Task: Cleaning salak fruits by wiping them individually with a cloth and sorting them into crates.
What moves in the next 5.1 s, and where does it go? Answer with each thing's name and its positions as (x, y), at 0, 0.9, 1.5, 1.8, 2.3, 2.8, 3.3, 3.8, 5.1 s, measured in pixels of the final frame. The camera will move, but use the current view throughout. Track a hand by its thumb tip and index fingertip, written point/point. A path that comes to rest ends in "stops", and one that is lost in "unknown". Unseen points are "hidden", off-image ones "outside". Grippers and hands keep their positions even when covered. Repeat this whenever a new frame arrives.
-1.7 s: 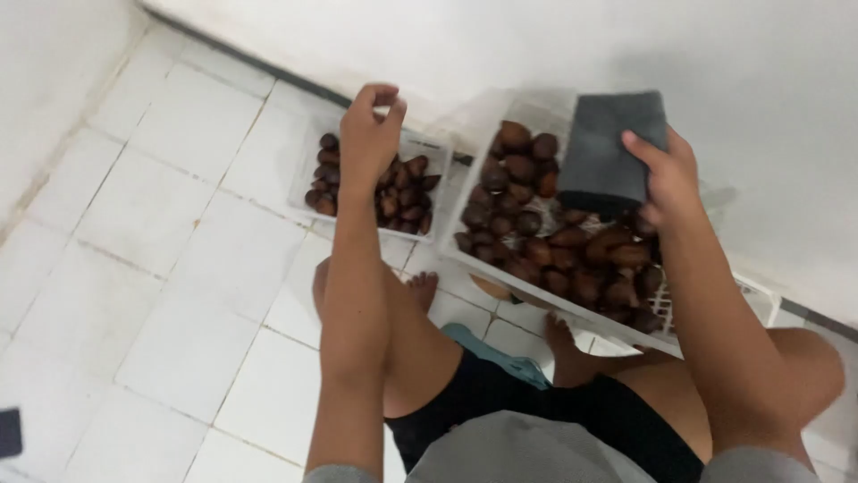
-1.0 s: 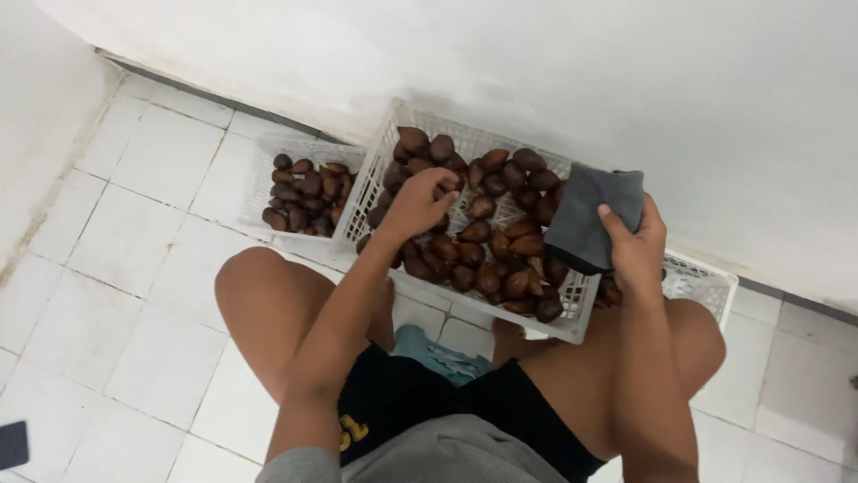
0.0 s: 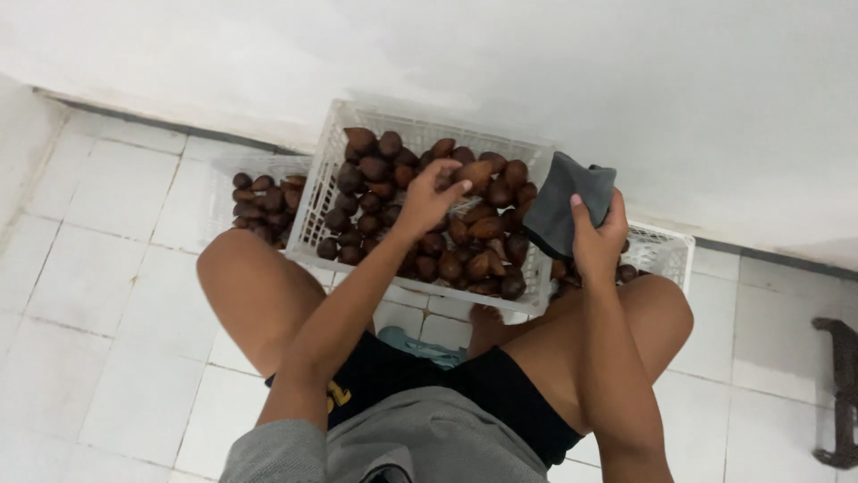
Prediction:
grey cloth: (563, 201) (471, 203) (448, 209) (469, 205) (432, 207) (417, 224) (463, 210) (421, 208) (430, 210)
elongated reddish-brown salak fruit: (473, 176) (440, 213) (434, 225) (426, 217) (427, 218) (427, 218) (428, 218) hidden hidden
left hand: (470, 185)/(460, 167) (433, 219)/(434, 209) (439, 229)/(435, 218) (422, 220)/(427, 205) (430, 229)/(436, 215) (420, 225)/(430, 213) (422, 219)/(421, 206) (411, 220)/(409, 208) (424, 231)/(419, 218)
right hand: (575, 198)/(589, 183) (489, 184)/(479, 182) (451, 206)/(452, 193) (481, 199)/(486, 178) (433, 211)/(433, 206) (416, 247)/(413, 217) (485, 181)/(471, 189) (427, 219)/(426, 203) (429, 225)/(425, 197)

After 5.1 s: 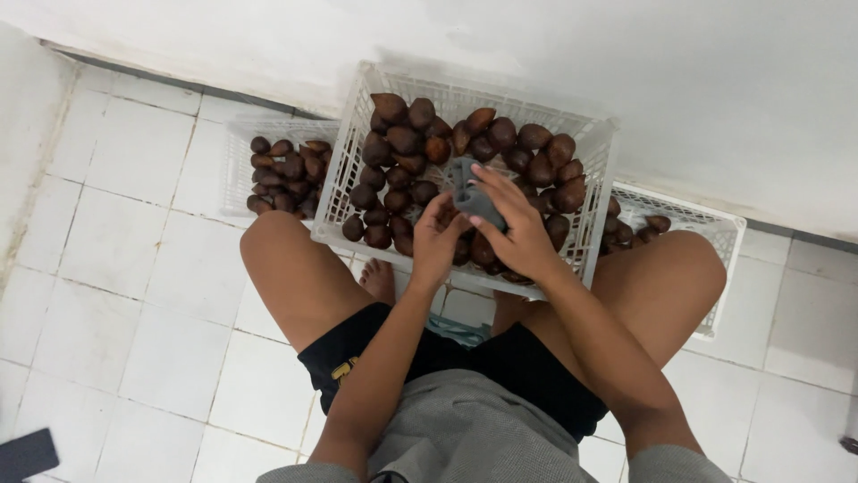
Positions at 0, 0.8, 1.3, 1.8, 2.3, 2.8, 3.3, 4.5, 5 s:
grey cloth: (473, 195) (510, 191) (444, 210) (474, 202) (445, 203) (473, 203) (447, 202) (481, 202) (457, 205)
elongated reddish-brown salak fruit: hidden (491, 205) (481, 206) (471, 207) (463, 208) (456, 208) hidden (467, 219) hidden
left hand: (462, 213)/(455, 197) (497, 228)/(478, 190) (443, 208)/(442, 188) (469, 208)/(473, 187) (444, 198)/(445, 181) (444, 197)/(453, 183) (398, 183)/(445, 178) (465, 209)/(462, 194) (452, 200)/(450, 187)
right hand: (472, 211)/(469, 180) (520, 166)/(507, 171) (436, 228)/(443, 184) (489, 173)/(472, 191) (436, 224)/(441, 181) (472, 165)/(463, 176) (421, 236)/(423, 189) (478, 190)/(476, 182) (453, 215)/(458, 175)

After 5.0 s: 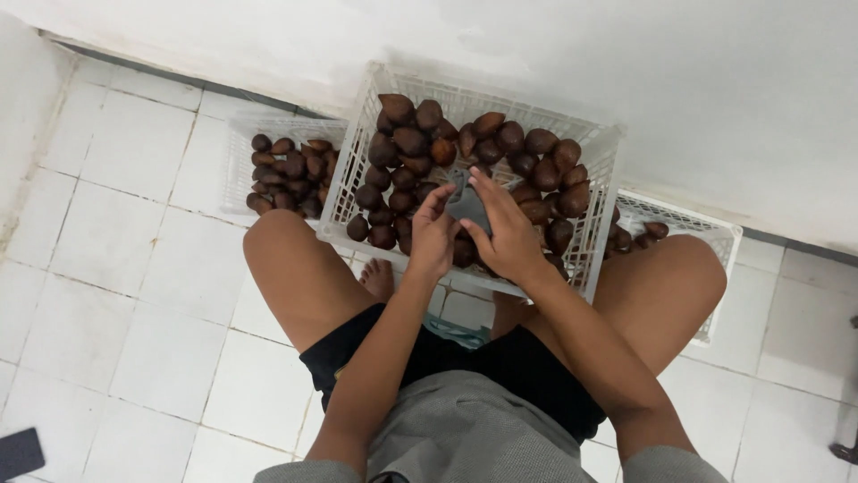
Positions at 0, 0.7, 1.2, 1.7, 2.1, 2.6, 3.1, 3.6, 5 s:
grey cloth: (466, 205) (472, 205) (498, 208) (503, 209) (518, 205) (427, 123) (237, 82) (328, 166) (496, 149)
elongated reddish-brown salak fruit: hidden hidden (470, 203) (477, 202) (492, 199) (400, 111) (213, 82) hidden hidden
left hand: (459, 200)/(457, 187) (472, 211)/(469, 186) (463, 198)/(458, 193) (475, 202)/(462, 203) (455, 192)/(465, 195) (217, 116)/(234, 118) (137, 103)/(148, 101) (98, 111)/(103, 104) (263, 145)/(276, 135)
right hand: (462, 215)/(468, 176) (468, 215)/(472, 179) (502, 188)/(497, 176) (488, 198)/(502, 176) (501, 193)/(516, 181) (400, 101)/(421, 85) (205, 72)/(236, 77) (324, 181)/(345, 163) (471, 130)/(498, 115)

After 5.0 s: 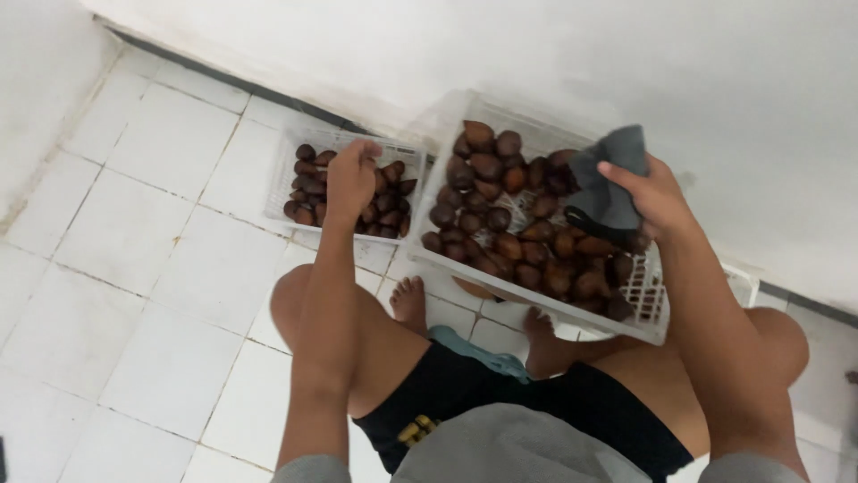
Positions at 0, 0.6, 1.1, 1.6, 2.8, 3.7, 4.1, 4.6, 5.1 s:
grey cloth: (607, 184) (663, 226) (675, 228) (665, 239) (634, 230) (643, 226) (594, 242) (616, 234) (609, 230)
round dark brown salak fruit: (497, 219) (497, 219) (524, 214) (557, 208) (578, 226) (575, 225) (566, 235) (557, 244) (557, 241)
left hand: (364, 156)/(378, 148) (508, 232)/(509, 221) (503, 231)/(498, 207) (553, 203)/(561, 187) (572, 219)/(587, 207) (564, 198)/(583, 243) (548, 219)/(560, 244) (554, 221)/(570, 254) (578, 250)/(567, 230)
right hand: (592, 164)/(606, 154) (663, 206)/(669, 199) (671, 210)/(680, 199) (662, 218)/(671, 207) (672, 219)/(658, 194) (659, 224)/(651, 203) (590, 252)/(589, 233) (608, 239)/(615, 216) (598, 233)/(609, 212)

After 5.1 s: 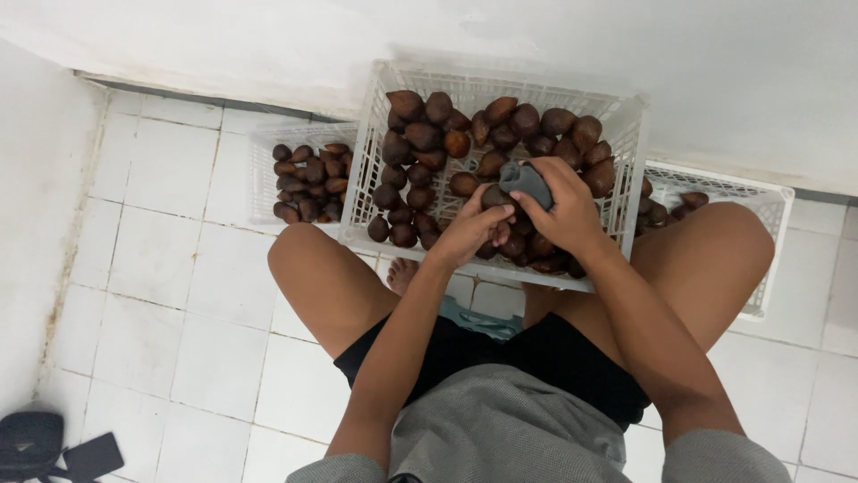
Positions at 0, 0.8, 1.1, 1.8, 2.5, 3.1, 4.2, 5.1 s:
round dark brown salak fruit: (497, 200) (506, 208) (507, 207) (512, 206) (505, 194) (505, 192) (519, 189) (526, 186)
left hand: (514, 207)/(509, 185) (523, 222)/(521, 212) (524, 224)/(519, 215) (516, 219)/(522, 210) (510, 207)/(511, 185) (512, 206)/(507, 188) (505, 194)/(505, 177) (565, 428)/(605, 375)
right hand: (515, 189)/(524, 164) (523, 184)/(529, 167) (523, 184)/(529, 168) (524, 179)/(532, 167) (517, 189)/(529, 163) (517, 197)/(527, 161) (566, 148)/(539, 167) (536, 166)/(541, 161)

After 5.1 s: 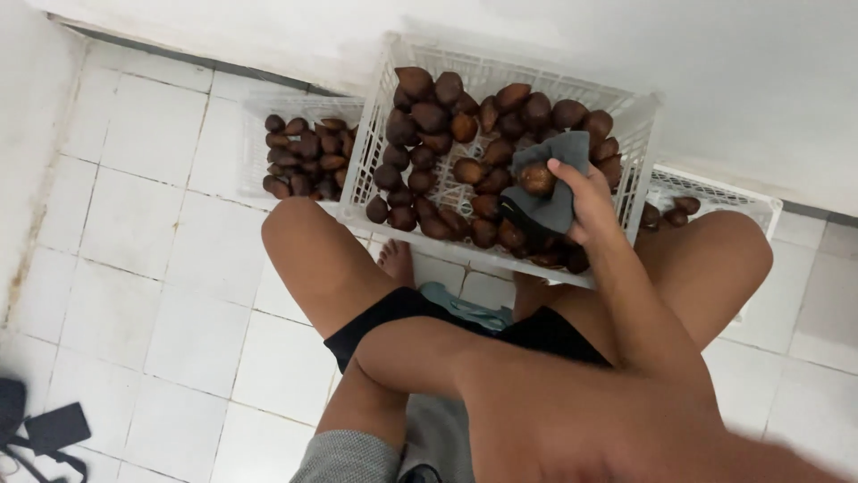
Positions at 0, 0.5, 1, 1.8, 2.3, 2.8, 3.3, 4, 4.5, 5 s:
grey cloth: (550, 185) (551, 186) (564, 182) (529, 172) (556, 177) (545, 185) (539, 171) (545, 189) stops
round dark brown salak fruit: (536, 178) (537, 180) (530, 167) (505, 184) (529, 163) (535, 183) (533, 182) (529, 180) (522, 174) (533, 178)
left hand: (636, 439)/(701, 389) (632, 246)/(636, 213) (570, 166)/(561, 156) (522, 185)/(521, 169) (527, 175)/(521, 148) (538, 194)/(545, 170) (526, 177)/(523, 160) (537, 197)/(530, 157) (534, 193)/(510, 149) (537, 193)/(529, 157)
right hand: (550, 158)/(553, 154) (553, 160)/(555, 155) (563, 162)/(558, 161) (525, 169)/(520, 147) (567, 152)/(561, 133) (556, 143)/(541, 150) (536, 166)/(534, 140) (563, 146)/(542, 158) (562, 146)/(553, 142) (569, 149)/(548, 156)

